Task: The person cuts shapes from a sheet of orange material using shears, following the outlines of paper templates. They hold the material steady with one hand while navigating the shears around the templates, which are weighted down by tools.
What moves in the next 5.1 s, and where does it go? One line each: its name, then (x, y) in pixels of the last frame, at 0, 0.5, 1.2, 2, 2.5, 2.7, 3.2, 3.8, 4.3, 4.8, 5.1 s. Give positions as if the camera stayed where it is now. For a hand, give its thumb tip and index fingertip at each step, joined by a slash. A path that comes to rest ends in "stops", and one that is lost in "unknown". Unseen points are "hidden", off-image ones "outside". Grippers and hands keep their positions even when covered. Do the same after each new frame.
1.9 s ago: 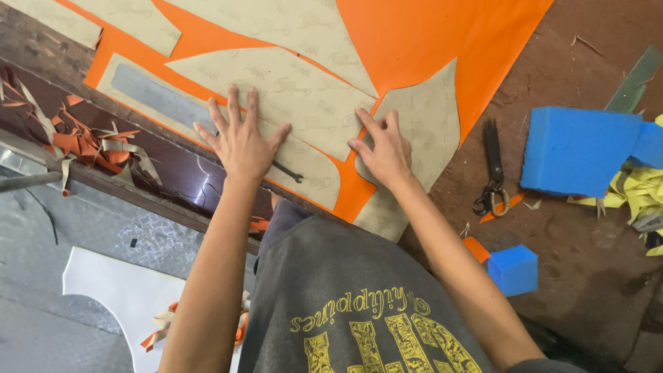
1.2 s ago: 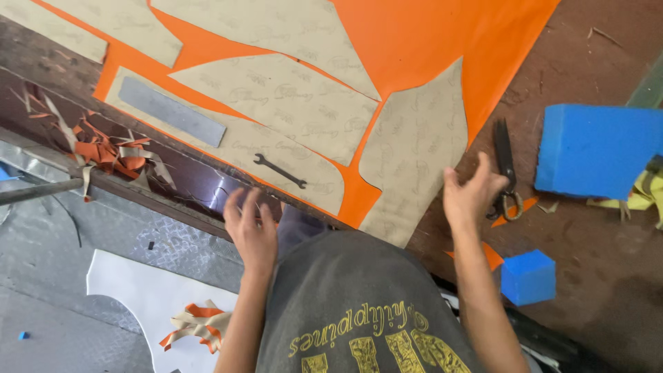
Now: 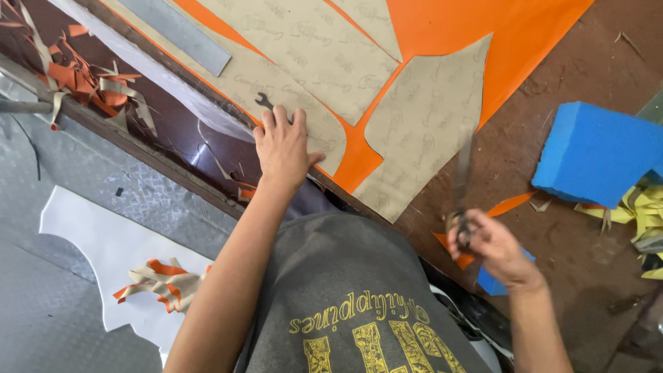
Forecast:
black metal shears: (462, 192) (405, 234) (381, 221) (374, 217) (379, 218) (383, 219) (380, 219) (372, 213) (370, 215) (367, 213) (358, 207)
left hand: (320, 160)/(298, 118) (320, 162)/(299, 116) (321, 165)/(299, 119) (321, 164)/(298, 123) (321, 165)/(299, 123) (322, 165)/(299, 123) (321, 164)/(298, 122) (321, 165)/(299, 124) (322, 165)/(299, 123) (307, 155)/(290, 118) (302, 155)/(286, 116)
right hand: (465, 237)/(459, 228) (434, 260)/(423, 265) (412, 248)/(403, 250) (405, 244)/(395, 244) (409, 246)/(398, 245) (413, 247)/(401, 246) (408, 247)/(399, 245) (402, 240)/(392, 241) (398, 237)/(389, 239) (394, 235)/(385, 236) (387, 230)/(377, 230)

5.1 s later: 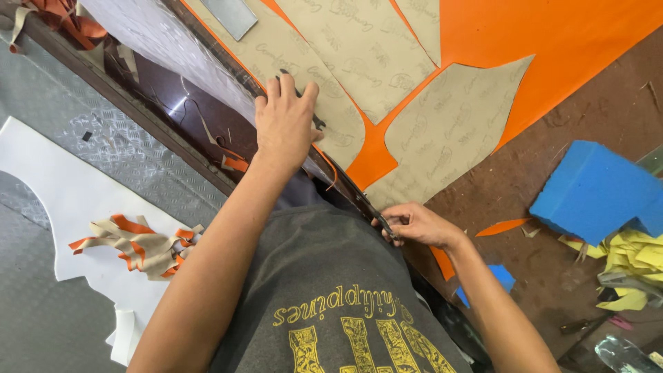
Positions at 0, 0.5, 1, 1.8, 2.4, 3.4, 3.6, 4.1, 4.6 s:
black metal shears: (362, 201) (353, 189) (346, 180) (337, 172) (329, 156) (327, 156) (328, 158) (324, 152) (323, 152)
thin orange offcut strip: (330, 166) (330, 166) (330, 166) (330, 166) (330, 166) (300, 132) stops
left hand: (316, 137)/(310, 91) (304, 121)/(297, 80) (294, 114)/(281, 73) (276, 101)/(262, 64) (274, 98)/(259, 61) (302, 143)/(295, 136) (299, 137)/(297, 139) (300, 142)/(296, 145) (299, 146)/(297, 147)
right hand: (386, 229)/(375, 227) (378, 218)/(366, 216) (374, 209)/(361, 205) (367, 203)/(354, 200) (359, 190)/(345, 187) (358, 189)/(343, 185) (357, 188)/(343, 186) (353, 184)/(338, 182) (352, 182)/(337, 180)

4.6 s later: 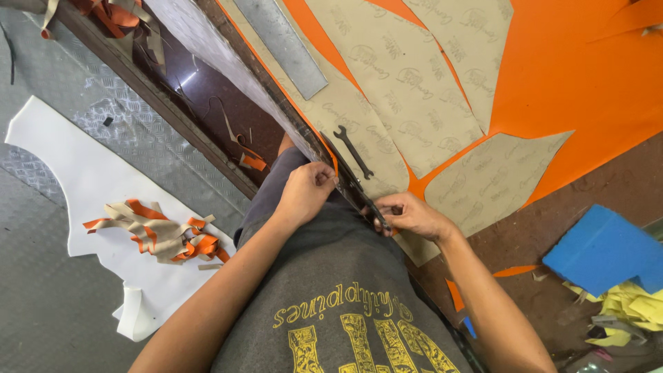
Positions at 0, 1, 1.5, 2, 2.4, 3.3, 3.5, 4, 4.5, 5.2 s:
black metal shears: (355, 188) (342, 169) (329, 157) (322, 141) (308, 122) (281, 94) (279, 94) (275, 79) (268, 64) (362, 99)
thin orange offcut strip: (335, 162) (317, 160) (298, 146) (285, 136) (255, 128) (221, 122) (220, 128) (215, 131) (201, 130) (196, 69)
left hand: (335, 181)/(332, 180) (325, 196)/(318, 193) (301, 203)/(298, 205) (282, 209)/(282, 214) (237, 219)/(231, 223) (188, 244)/(183, 247) (187, 250)/(185, 250) (184, 261)/(175, 261) (169, 258)/(171, 260) (186, 110)/(184, 107)
right hand: (380, 221)/(365, 216) (368, 202)/(353, 199) (354, 186)/(339, 184) (350, 175)/(334, 173) (337, 159)/(320, 158) (313, 129)/(296, 128) (310, 126)/(294, 127) (302, 112)/(288, 114) (295, 99)/(282, 103) (373, 148)/(359, 140)

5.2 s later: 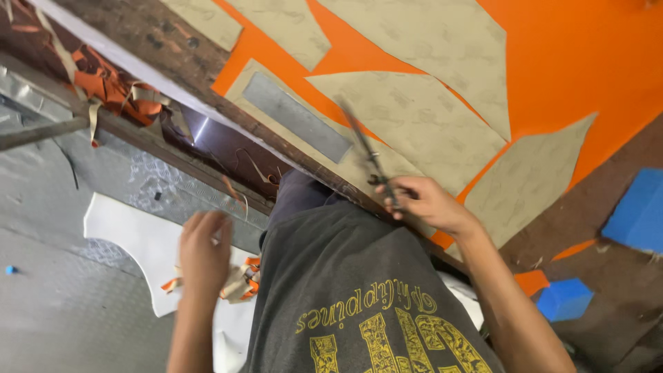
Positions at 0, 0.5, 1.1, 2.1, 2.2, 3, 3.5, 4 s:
black metal shears: (372, 161) (414, 252) (402, 269) (368, 255) (367, 254) (369, 249) (380, 247) (384, 247)
left hand: (231, 223)/(229, 220) (408, 209)/(419, 204) (393, 212)/(416, 196) stops
right hand: (394, 201)/(380, 195) (410, 295)/(403, 285) (398, 309)/(390, 295) (357, 295)/(355, 279) (354, 293)/(352, 277) (356, 286)/(354, 270) (368, 287)/(365, 271) (369, 286)/(365, 271)

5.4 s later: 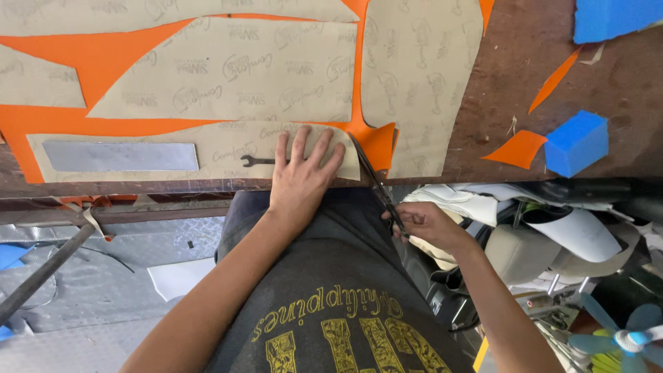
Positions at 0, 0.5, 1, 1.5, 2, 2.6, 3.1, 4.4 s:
black metal shears: (377, 186) (388, 180) (403, 166) (409, 143) (414, 127) (411, 115) (398, 109) (359, 98)
left hand: (330, 171)/(339, 145) (326, 171)/(337, 143) (334, 168)/(335, 138) (340, 164)/(337, 132) (360, 168)/(330, 124) (368, 169)/(330, 128) (370, 167)/(333, 130) (367, 162)/(337, 131)
right hand: (398, 228)/(385, 218) (417, 213)/(401, 205) (437, 194)/(420, 190) (451, 164)/(436, 166) (461, 139)/(444, 144) (462, 129)/(446, 134) (451, 120)/(437, 125) (410, 100)/(397, 109)

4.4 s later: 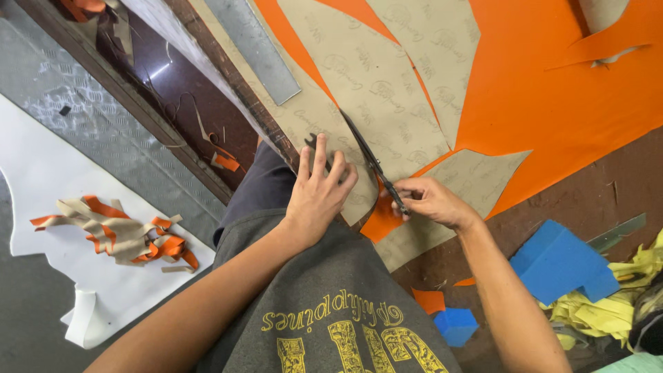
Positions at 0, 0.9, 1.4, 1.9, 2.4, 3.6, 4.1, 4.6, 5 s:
black metal shears: (375, 166) (370, 146) (365, 133) (357, 124) (341, 114) (294, 92) (284, 78) (266, 57) (252, 34)
left hand: (337, 204)/(350, 167) (341, 196)/(348, 165) (332, 183)/(339, 163) (235, 78)/outside (242, 82)/(178, 3) (237, 86)/(179, 11) stops
right hand: (399, 203)/(384, 197) (401, 181)/(383, 178) (397, 167)/(380, 164) (390, 159)/(374, 157) (372, 152)/(358, 150) (313, 133)/(305, 130) (306, 115)/(294, 113) (290, 99)/(279, 97) (280, 79)/(267, 79)

